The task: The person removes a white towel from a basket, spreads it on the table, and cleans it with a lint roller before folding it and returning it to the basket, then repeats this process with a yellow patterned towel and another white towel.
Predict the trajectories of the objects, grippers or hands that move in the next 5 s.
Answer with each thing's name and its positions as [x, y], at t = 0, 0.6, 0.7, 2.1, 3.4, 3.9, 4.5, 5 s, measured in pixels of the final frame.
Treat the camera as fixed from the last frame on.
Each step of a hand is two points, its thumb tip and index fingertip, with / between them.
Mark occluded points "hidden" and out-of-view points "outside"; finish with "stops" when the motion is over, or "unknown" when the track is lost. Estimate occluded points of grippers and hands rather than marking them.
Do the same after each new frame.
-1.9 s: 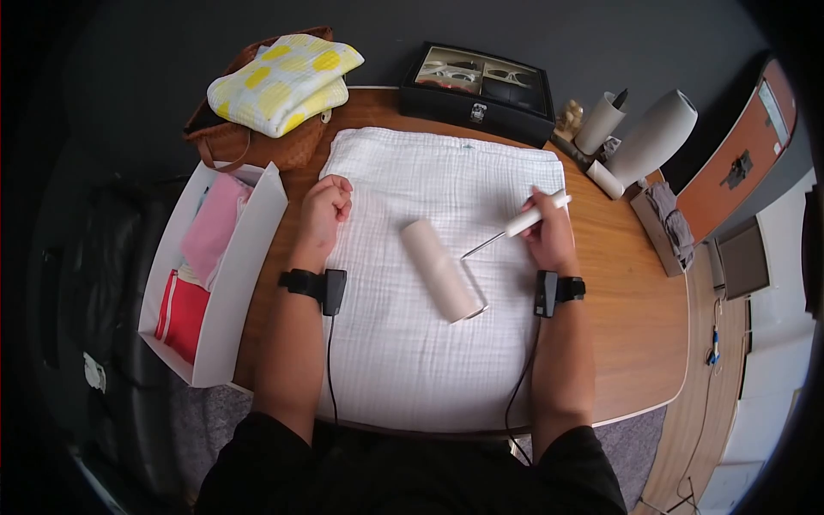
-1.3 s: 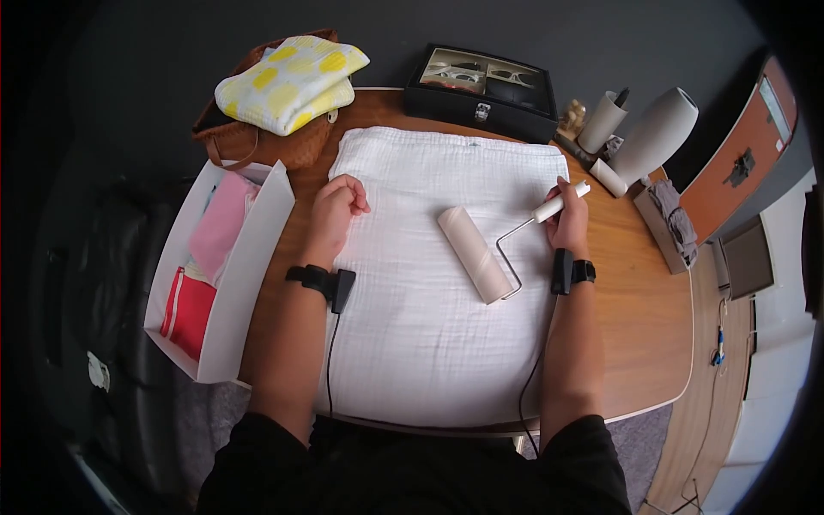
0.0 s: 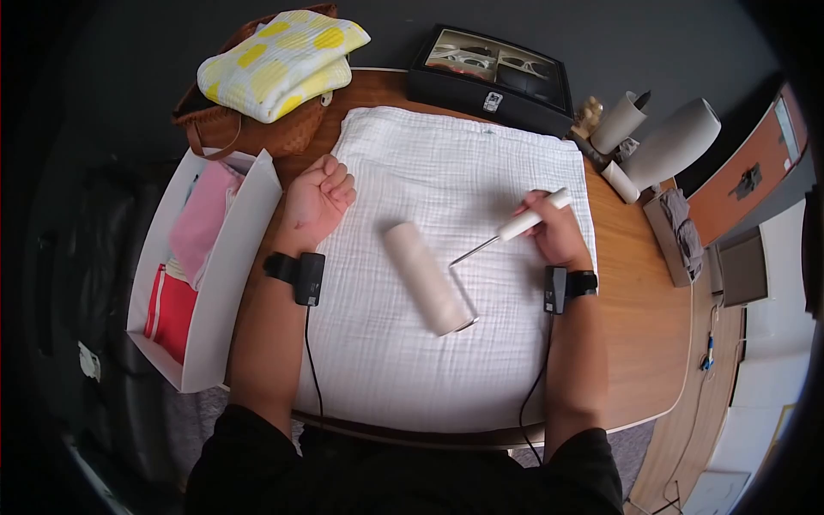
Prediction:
lint roller with white handle: [426, 278] [473, 250] [446, 262] [487, 298] [483, 283] [530, 279] [555, 281] [583, 281]
left hand: [334, 170]/[324, 173] [340, 176]/[331, 174] [341, 177]/[334, 171] [341, 172]/[342, 161] [346, 180]/[353, 166] [354, 185]/[356, 178] stops
right hand: [531, 191]/[524, 206] [570, 180]/[559, 191] [547, 181]/[535, 190] [580, 220]/[569, 224] [606, 258]/[595, 261] [631, 265]/[622, 265] [648, 272]/[639, 272] [663, 273]/[658, 272]

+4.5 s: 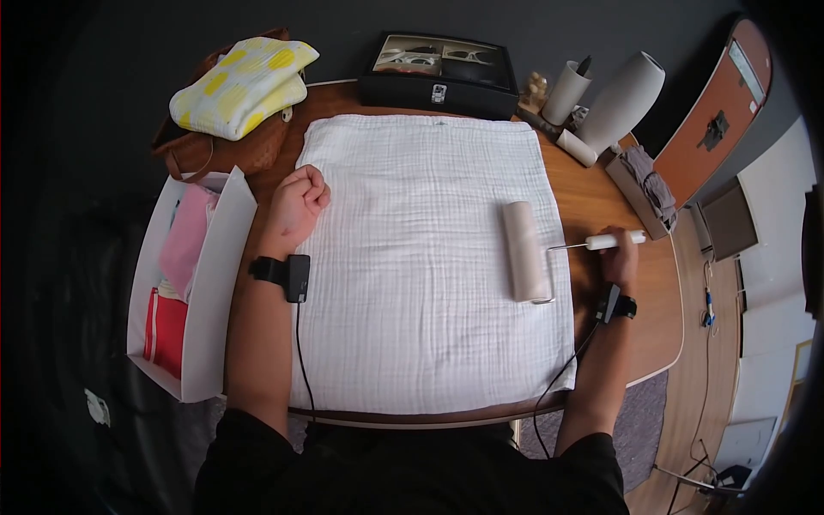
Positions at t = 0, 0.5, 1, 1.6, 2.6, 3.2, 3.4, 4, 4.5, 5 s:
lint roller with white handle: [527, 251] [556, 248] [436, 299] [506, 285] [424, 377] [486, 339] [437, 389] [501, 347] [545, 313] [467, 407]
right hand: [617, 226]/[608, 228] [634, 226]/[629, 226] [549, 235]/[543, 241] [604, 230]/[598, 235] [515, 286]/[507, 278] [576, 253]/[570, 253] [518, 298]/[509, 292] [582, 253]/[571, 247] [619, 242]/[616, 249] [525, 302]/[516, 302]

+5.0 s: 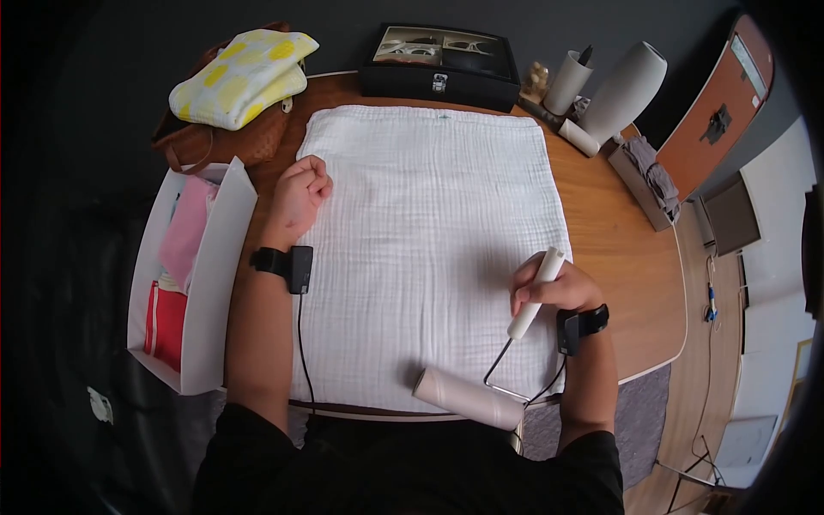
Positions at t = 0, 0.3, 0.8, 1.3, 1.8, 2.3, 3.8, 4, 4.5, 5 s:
lint roller with white handle: [470, 398] [540, 306] [466, 393] [535, 302] [516, 312] [500, 314] [437, 200] [424, 198] [488, 199] [453, 198]
right hand: [529, 290]/[519, 291] [611, 228]/[606, 236] [527, 291]/[518, 292] [609, 225]/[603, 237] [595, 228]/[584, 231] [583, 225]/[574, 230] [562, 140]/[549, 154] [538, 152]/[526, 160] [587, 160]/[574, 174] [562, 156]/[548, 170]

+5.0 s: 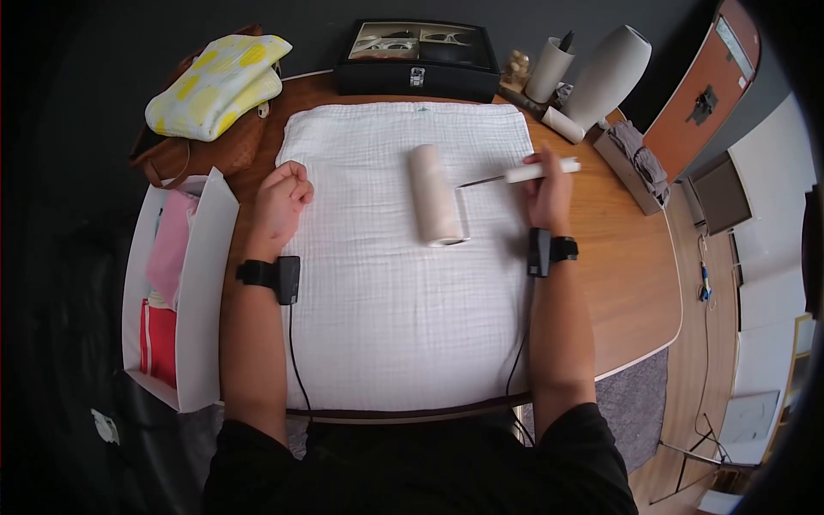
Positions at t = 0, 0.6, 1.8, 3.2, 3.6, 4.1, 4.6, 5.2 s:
lint roller with white handle: [436, 194] [373, 198] [447, 189] [395, 193] stops
right hand: [546, 145]/[532, 160] [482, 162]/[474, 176] [542, 147]/[531, 158] [487, 187]/[472, 165] [484, 189]/[472, 167] [487, 196]/[471, 167] [488, 198]/[471, 156] [489, 178]/[471, 160]

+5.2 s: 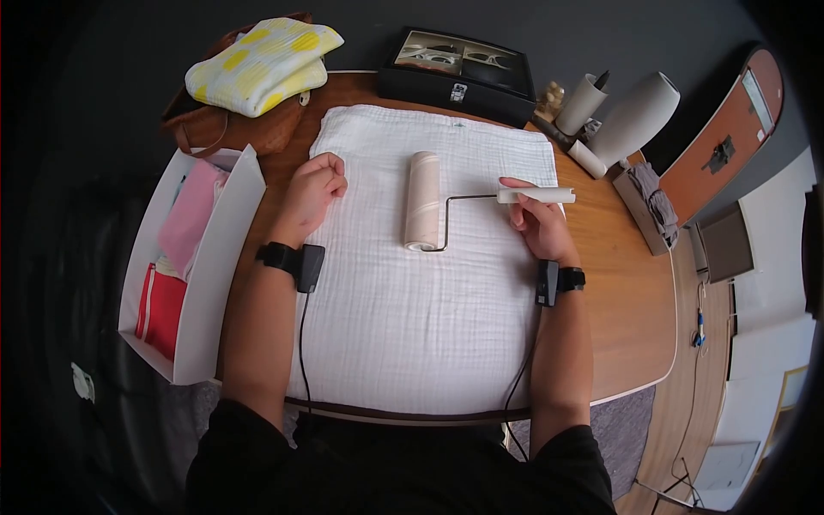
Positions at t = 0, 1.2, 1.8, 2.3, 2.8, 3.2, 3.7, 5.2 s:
lint roller with white handle: [424, 201] [399, 199] [436, 202] [499, 207] [420, 199] [455, 203] [480, 224] [438, 267]
right hand: [518, 201]/[503, 181] [511, 182]/[489, 195] [542, 182]/[531, 190] [591, 190]/[580, 196] [533, 177]/[519, 188] [560, 183]/[550, 193] [574, 188]/[569, 198] [527, 189]/[520, 199]

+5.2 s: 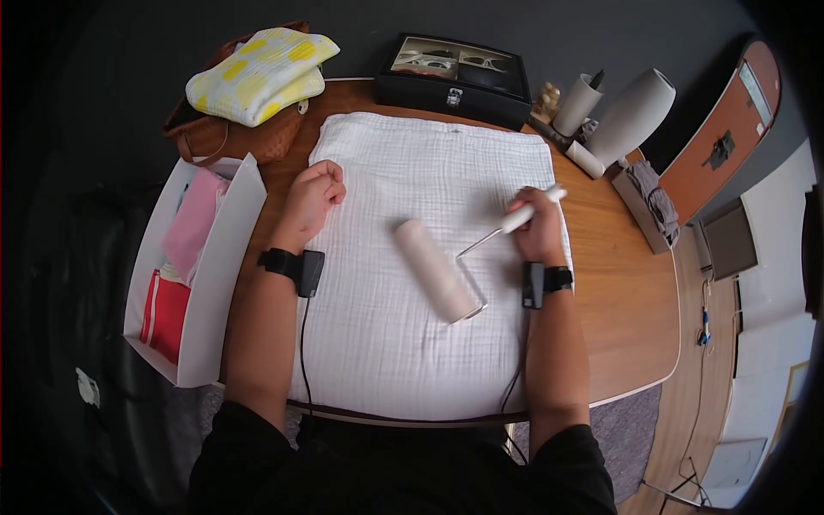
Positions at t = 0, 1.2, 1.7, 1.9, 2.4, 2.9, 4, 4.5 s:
lint roller with white handle: [436, 270] [395, 304] [473, 255] [423, 281] [469, 254] [374, 306] [491, 233] [394, 209]
right hand: [524, 191]/[517, 201] [480, 205]/[472, 224] [557, 187]/[552, 193] [512, 194]/[504, 205] [556, 188]/[551, 196] [464, 204]/[457, 229] [586, 188]/[574, 196] [507, 174]/[500, 200]

